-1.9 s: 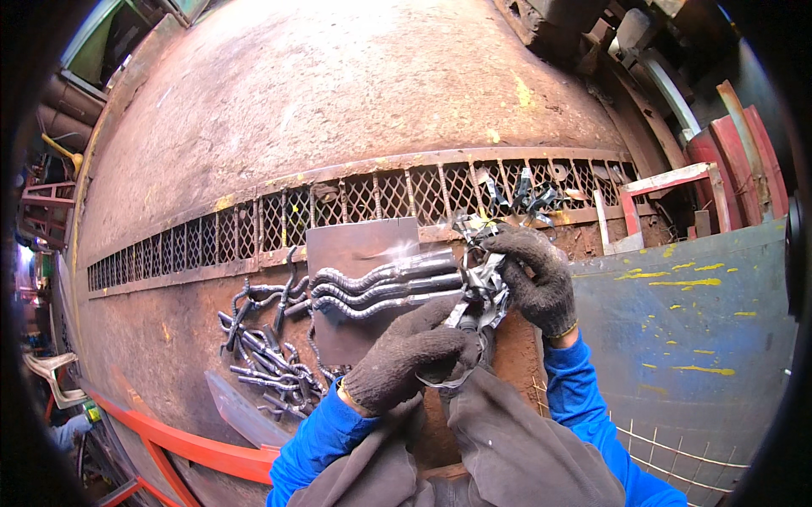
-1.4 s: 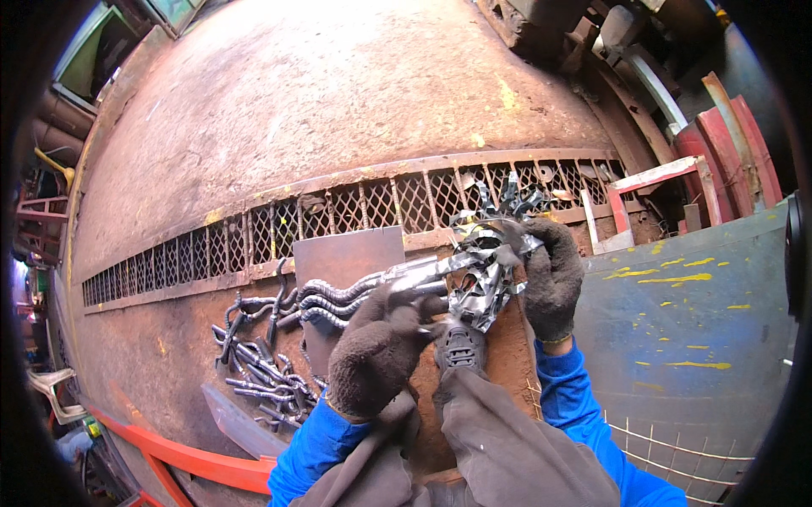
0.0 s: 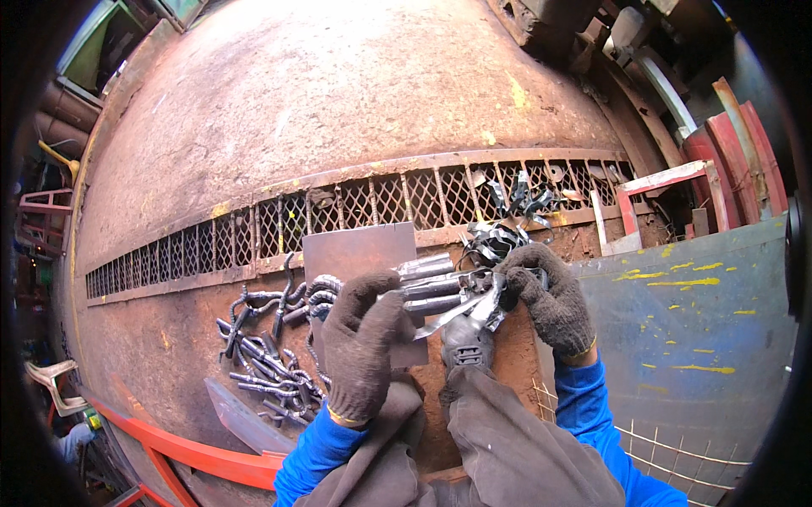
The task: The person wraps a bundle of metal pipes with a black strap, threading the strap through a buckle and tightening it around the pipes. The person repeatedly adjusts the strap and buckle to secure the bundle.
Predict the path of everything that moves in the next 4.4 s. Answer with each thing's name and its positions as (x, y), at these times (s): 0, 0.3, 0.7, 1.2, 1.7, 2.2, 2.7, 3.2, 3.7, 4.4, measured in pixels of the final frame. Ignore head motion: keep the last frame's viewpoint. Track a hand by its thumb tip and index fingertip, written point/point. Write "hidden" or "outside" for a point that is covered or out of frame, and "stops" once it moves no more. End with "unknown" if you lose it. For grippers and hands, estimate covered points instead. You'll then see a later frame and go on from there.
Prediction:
tangled black strap: (482, 299) (469, 324) (495, 274) (480, 273) (474, 282) (461, 286) (441, 283) (454, 291) (462, 299) (475, 279)
left hand: (396, 302)/(395, 282) (431, 308)/(428, 282) (386, 288)/(376, 258) (436, 296)/(442, 255) (464, 304)/(456, 279) (453, 300)/(446, 287) (434, 294)/(429, 286) (431, 291)/(427, 279) (394, 279)/(414, 298) (458, 263)/(466, 261)
right hand: (510, 278)/(506, 273) (486, 320)/(477, 298) (515, 288)/(518, 272) (496, 307)/(494, 287) (470, 326)/(460, 317) (456, 332)/(448, 322) (449, 339)/(443, 318) (475, 297)/(486, 267) (498, 288)/(499, 262) (470, 294)/(467, 280)

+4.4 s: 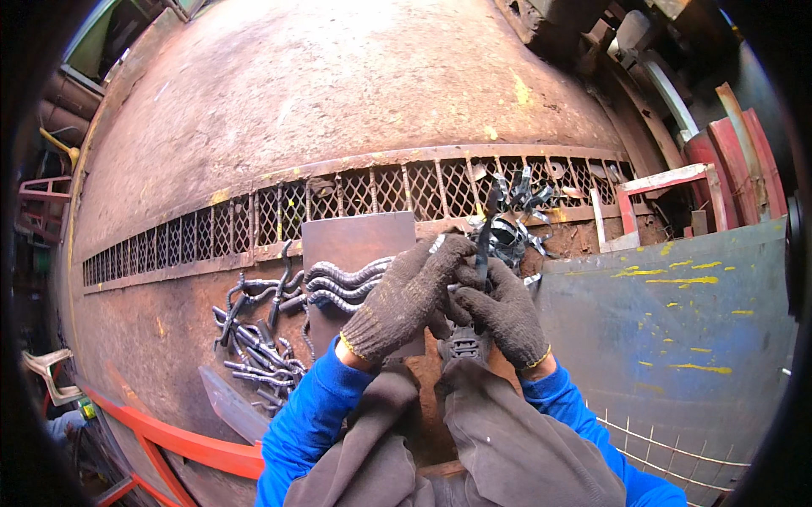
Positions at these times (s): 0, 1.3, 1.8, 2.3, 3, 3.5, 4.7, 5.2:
tangled black strap: (475, 269) (463, 269) (462, 267) (457, 258) (481, 272) (471, 278) (487, 284) (487, 280)
left hand: (458, 251)/(466, 251) (437, 259)/(439, 239) (440, 261)/(440, 250) (444, 264)/(439, 234) (466, 282)/(455, 246) (454, 293)/(449, 271) (421, 309)/(418, 280) (427, 310)/(424, 291)
right hand: (469, 284)/(466, 270) (448, 270)/(442, 273) (450, 269)/(452, 273) (457, 235)/(460, 232) (490, 241)/(481, 237) (466, 279)/(459, 272) (508, 262)/(498, 255) (518, 253)/(512, 249)

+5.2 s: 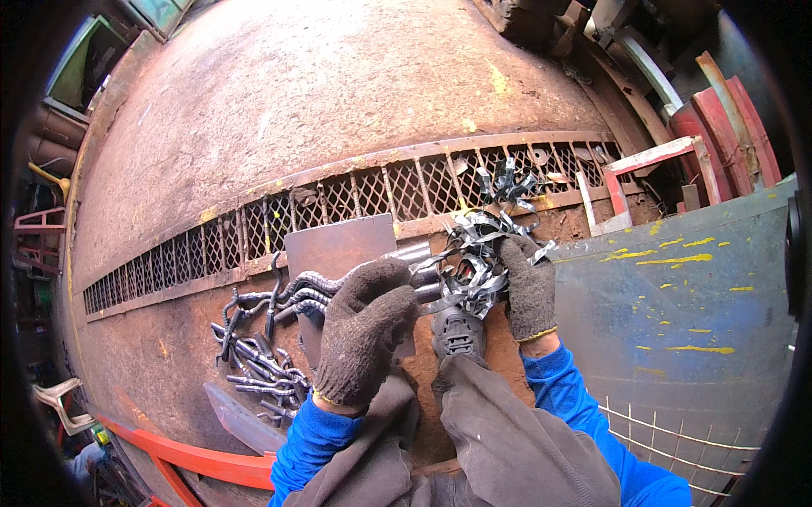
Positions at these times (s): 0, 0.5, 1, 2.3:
tangled black strap: (469, 276) (464, 280) (459, 276) (433, 265)
left hand: (408, 311)/(404, 293) (396, 282)/(388, 262) (383, 276)/(376, 256) (423, 288)/(415, 259)
right hand: (502, 245)/(495, 242) (497, 259)/(488, 261) (498, 266)/(487, 251) (430, 245)/(422, 249)

